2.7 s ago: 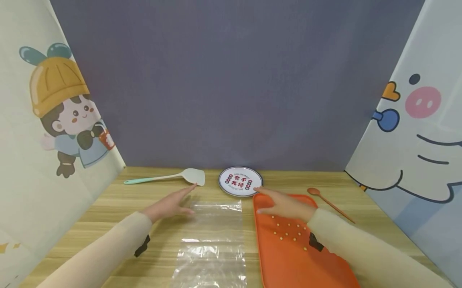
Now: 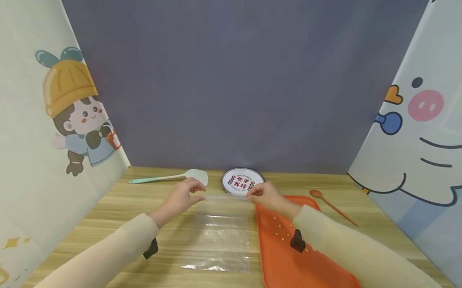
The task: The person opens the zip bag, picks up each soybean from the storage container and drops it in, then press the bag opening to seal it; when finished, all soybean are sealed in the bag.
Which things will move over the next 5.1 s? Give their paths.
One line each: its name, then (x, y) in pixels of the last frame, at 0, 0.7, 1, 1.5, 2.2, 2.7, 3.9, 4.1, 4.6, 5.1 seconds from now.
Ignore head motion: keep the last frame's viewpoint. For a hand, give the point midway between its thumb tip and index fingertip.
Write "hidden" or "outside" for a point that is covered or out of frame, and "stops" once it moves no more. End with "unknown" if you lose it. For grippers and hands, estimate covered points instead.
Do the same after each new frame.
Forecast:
clear plastic zip bag: (219, 234) (223, 235) (222, 235) (221, 235) (221, 235) (222, 236) (236, 226) stops
left hand: (206, 196) (223, 200) (224, 200) (224, 201) (226, 198) (228, 202) (241, 210) (244, 213) (248, 219) (243, 205)
right hand: (251, 200) (249, 200) (242, 195) (230, 197) (229, 198) (229, 200) (238, 186) (239, 185) (241, 184) (247, 188)

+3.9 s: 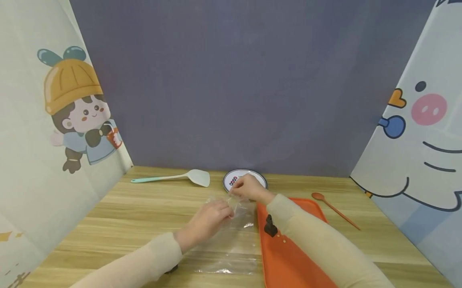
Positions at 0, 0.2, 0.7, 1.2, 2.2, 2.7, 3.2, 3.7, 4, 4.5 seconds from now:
left hand: (233, 220) (236, 224) (240, 231) (236, 215) (225, 203) (219, 205) (216, 204) (217, 204) (217, 210) (218, 212)
right hand: (233, 194) (234, 192) (236, 191) (242, 196) (252, 206) (251, 203) (253, 201) (253, 198) (253, 207) (250, 209)

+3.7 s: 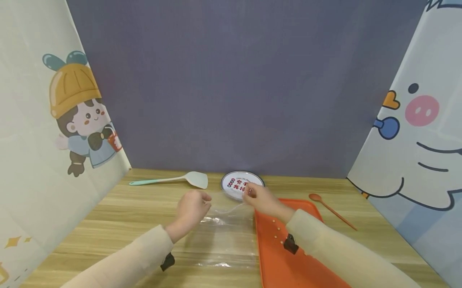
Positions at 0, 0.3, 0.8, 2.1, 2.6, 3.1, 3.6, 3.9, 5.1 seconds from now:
small yellow soybean: hidden hidden hidden (284, 213) (284, 213) (281, 203) (257, 198) (244, 202) hidden
left hand: (212, 205) (212, 210) (213, 212) (215, 214) stops
right hand: (247, 199) (247, 208) (245, 209) (288, 208) (288, 216) (283, 206) (259, 199) (245, 203) (258, 199)

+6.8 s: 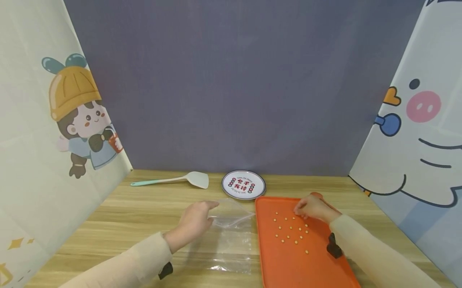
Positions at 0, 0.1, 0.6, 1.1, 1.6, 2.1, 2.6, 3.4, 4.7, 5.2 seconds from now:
small yellow soybean: (296, 214) (296, 213) (282, 196) (260, 193) (240, 200) (236, 200) hidden hidden hidden hidden
small yellow soybean: (276, 213) (276, 213) (276, 213) (276, 213) (276, 213) (276, 213) (276, 213) (276, 213) (280, 210) (265, 204)
right hand: (299, 215) (299, 214) (284, 197) (262, 195) (244, 201) (238, 201) (258, 200) (280, 210) (283, 210) (267, 205)

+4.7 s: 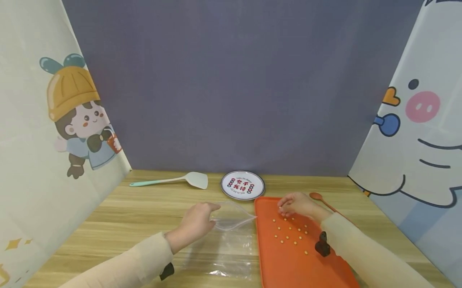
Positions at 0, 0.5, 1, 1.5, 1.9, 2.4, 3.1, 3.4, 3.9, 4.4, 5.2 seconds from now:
small yellow soybean: (279, 210) (264, 205) (241, 206) (234, 203) hidden hidden hidden hidden hidden hidden hidden
small yellow soybean: (293, 219) (293, 219) (293, 219) (293, 219) (293, 219) (293, 219) (293, 219) (293, 218) (291, 214) (272, 204) (236, 207)
right hand: (282, 210) (266, 206) (244, 208) (237, 206) (256, 202) (284, 208) (297, 222) (296, 221) (295, 216) (274, 206) (239, 209)

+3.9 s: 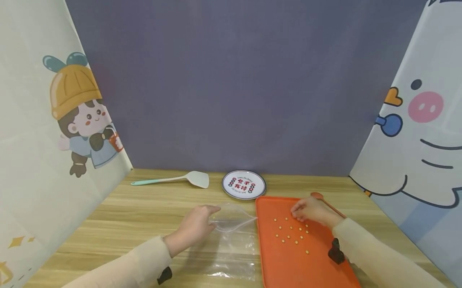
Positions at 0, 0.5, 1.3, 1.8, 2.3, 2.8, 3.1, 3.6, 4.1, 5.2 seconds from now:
small yellow soybean: (292, 214) (273, 204) (238, 206) hidden hidden hidden hidden hidden hidden hidden
small yellow soybean: (287, 218) (287, 218) (287, 218) (287, 218) (287, 218) (287, 218) (287, 218) (287, 219) (289, 212) (251, 204)
right hand: (296, 215) (275, 205) (240, 208) (244, 205) (272, 204) (288, 216) (291, 221) (290, 221) (292, 214) (253, 205)

